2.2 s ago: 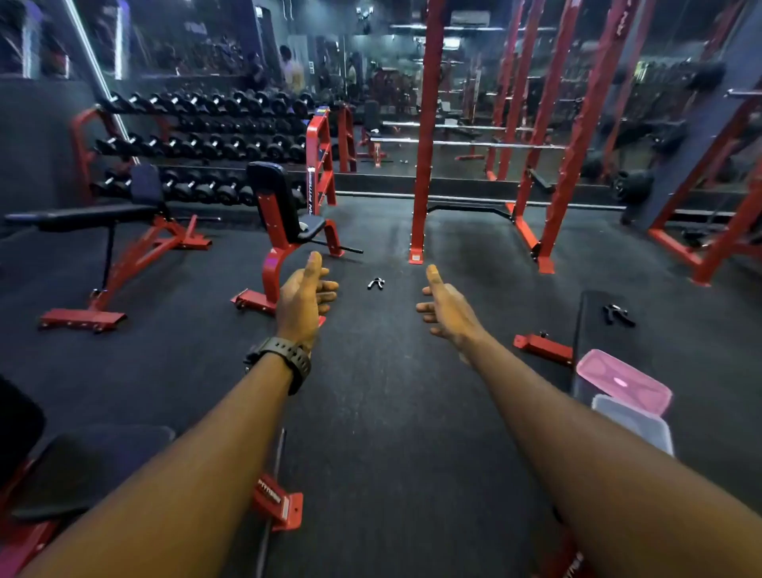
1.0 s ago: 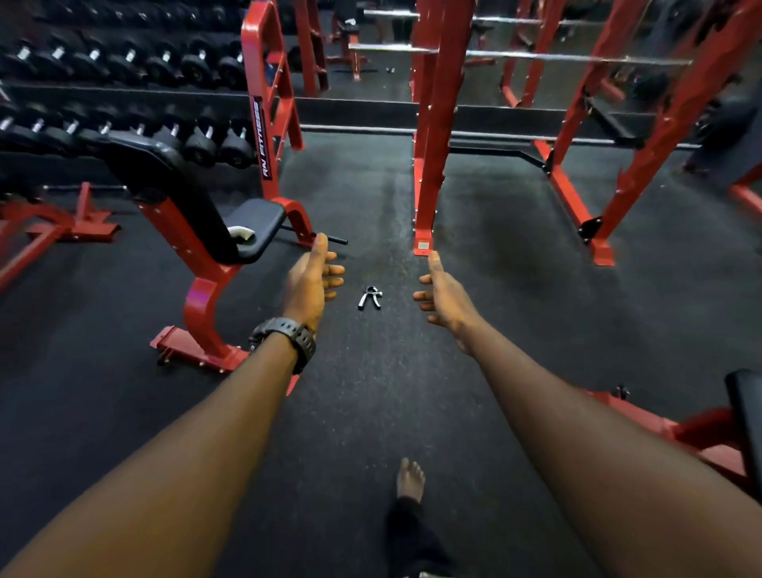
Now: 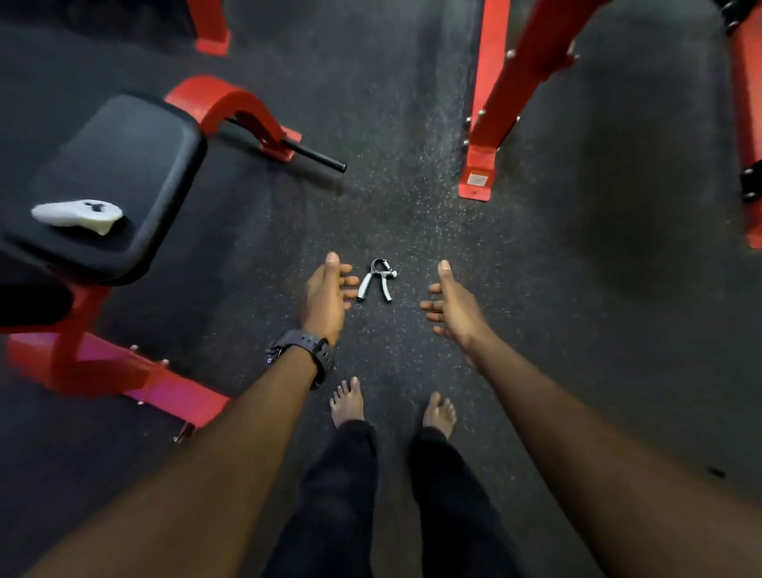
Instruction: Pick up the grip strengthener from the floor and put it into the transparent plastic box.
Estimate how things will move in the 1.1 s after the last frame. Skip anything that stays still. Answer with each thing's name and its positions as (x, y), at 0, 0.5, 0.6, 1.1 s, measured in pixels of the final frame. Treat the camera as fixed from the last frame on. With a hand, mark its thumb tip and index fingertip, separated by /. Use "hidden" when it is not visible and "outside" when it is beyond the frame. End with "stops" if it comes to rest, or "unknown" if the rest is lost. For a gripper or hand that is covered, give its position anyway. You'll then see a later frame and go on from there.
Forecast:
left hand: (330, 256)/(353, 271) (366, 275)/(368, 273) (373, 280)/(369, 275) (373, 263)/(371, 264)
right hand: (441, 261)/(422, 288) (401, 264)/(391, 283) (399, 265)/(391, 283) (412, 246)/(399, 265)

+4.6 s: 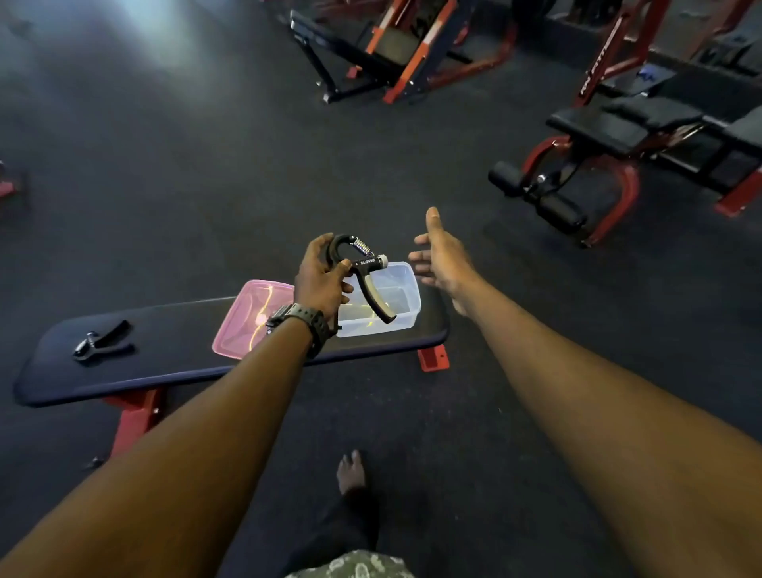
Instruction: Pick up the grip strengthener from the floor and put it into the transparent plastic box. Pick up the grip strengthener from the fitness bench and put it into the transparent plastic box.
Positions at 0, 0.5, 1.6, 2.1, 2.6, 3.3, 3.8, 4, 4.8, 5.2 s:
grey and black grip strengthener: (357, 272) (356, 272) (354, 302) stops
black grip strengthener: (101, 343) (101, 343) (101, 343) (101, 343) (101, 343) (101, 343) (101, 343) (93, 344) (106, 260) (230, 181)
left hand: (343, 264)/(334, 240) (349, 268)/(345, 256) (310, 148)/(323, 161) (302, 39)/(322, 69) (157, 89)/(191, 114) outside outside outside outside/(15, 227) (137, 113)/(175, 143)
right hand: (432, 209)/(410, 242) (399, 229)/(390, 252) (369, 164)/(360, 189) (389, 64)/(376, 104) (267, 109)/(267, 146) (32, 236)/(51, 273) (27, 275)/(50, 297) (35, 314)/(58, 316) (64, 248)/(77, 262) (205, 167)/(216, 186)

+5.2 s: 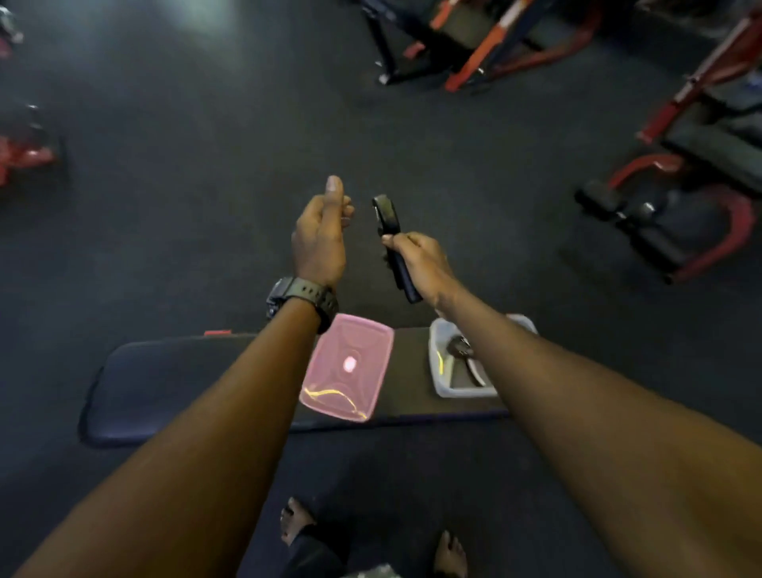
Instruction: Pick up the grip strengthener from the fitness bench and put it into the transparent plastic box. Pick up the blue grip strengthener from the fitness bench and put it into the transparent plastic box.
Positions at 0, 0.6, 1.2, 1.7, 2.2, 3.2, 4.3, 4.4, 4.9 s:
black grip strengthener: (394, 245) (572, 322) (479, 350) (658, 327) hidden hidden hidden hidden hidden
left hand: (333, 178)/(358, 209) (547, 249)/(551, 271) (487, 278)/(491, 293) outside outside outside outside outside outside
right hand: (382, 236)/(385, 256) (557, 328)/(559, 317) (481, 371)/(486, 350) outside outside unknown

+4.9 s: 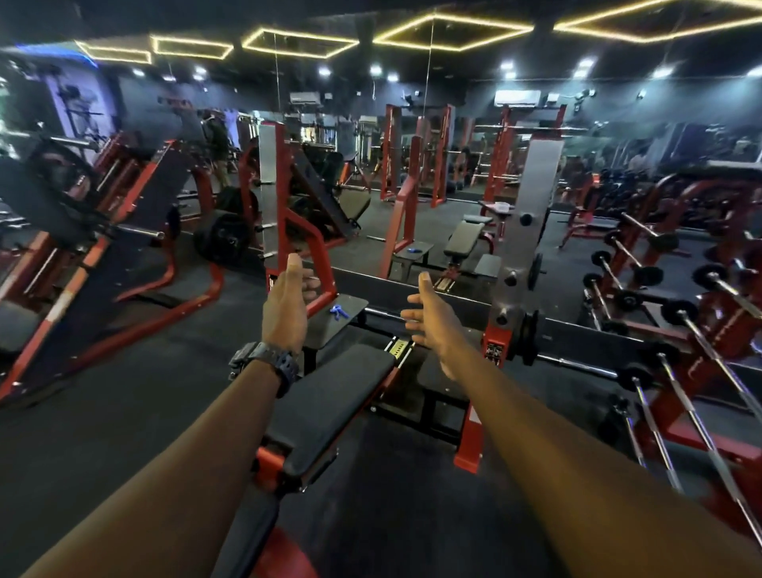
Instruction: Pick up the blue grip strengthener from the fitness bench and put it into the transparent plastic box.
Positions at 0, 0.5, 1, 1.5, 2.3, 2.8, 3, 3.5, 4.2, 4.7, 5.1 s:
blue grip strengthener: (338, 312) (338, 312) (338, 312) (338, 312) (336, 307) (335, 317) (335, 302) (328, 225) (317, 135) (258, 130) (219, 138)
left hand: (294, 251)/(320, 270) (341, 225)/(353, 239) (339, 223)/(346, 233) (332, 227)/(338, 236) (325, 280)/(331, 285) (321, 286)/(325, 292) (322, 271)/(326, 278) (314, 205)/(318, 211) (307, 119)/(308, 131) (270, 106)/(252, 120) (248, 98)/(194, 123)
right hand: (422, 272)/(402, 296) (412, 240)/(400, 259) (390, 236)/(383, 252) (365, 240)/(362, 254) (335, 295)/(337, 300) (334, 310)/(338, 308) (334, 294)/(334, 296) (324, 218)/(325, 223) (315, 141)/(312, 140) (258, 137)/(254, 130) (213, 158)/(202, 140)

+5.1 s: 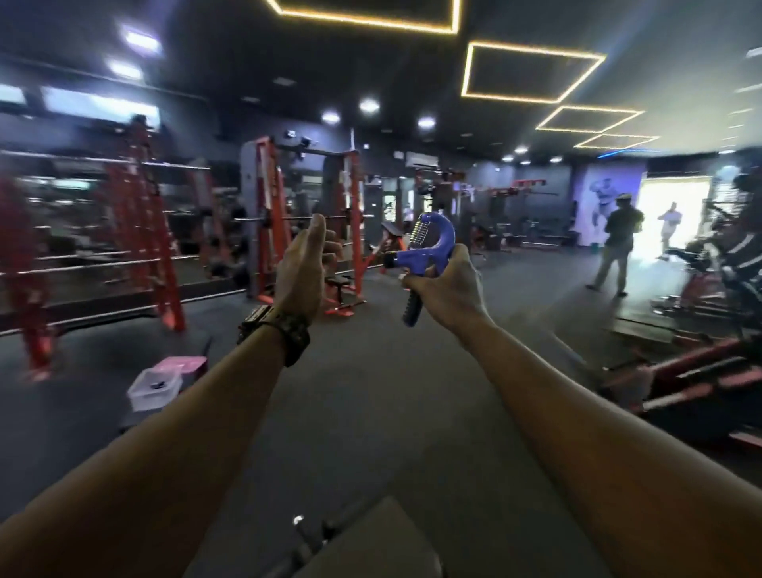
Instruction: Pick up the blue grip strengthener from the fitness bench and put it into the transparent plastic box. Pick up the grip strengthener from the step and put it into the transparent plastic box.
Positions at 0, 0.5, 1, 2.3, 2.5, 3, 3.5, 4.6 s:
blue grip strengthener: (424, 259) (133, 305) (106, 316) (134, 318) (137, 329) (142, 373) (143, 369) hidden
left hand: (319, 217)/(341, 241) outside/(4, 297) (1, 287)/(35, 302) (98, 292)/(110, 301) (107, 305)/(118, 312) (116, 334)/(126, 342) (126, 316)/(135, 324) (157, 218)/(178, 225)
right hand: (404, 279)/(433, 259) (110, 325)/(147, 305) (96, 330)/(121, 316) (131, 327)/(143, 323) (136, 339)/(148, 338) (139, 382)/(156, 382) (152, 354)/(164, 355) (176, 219)/(188, 230)

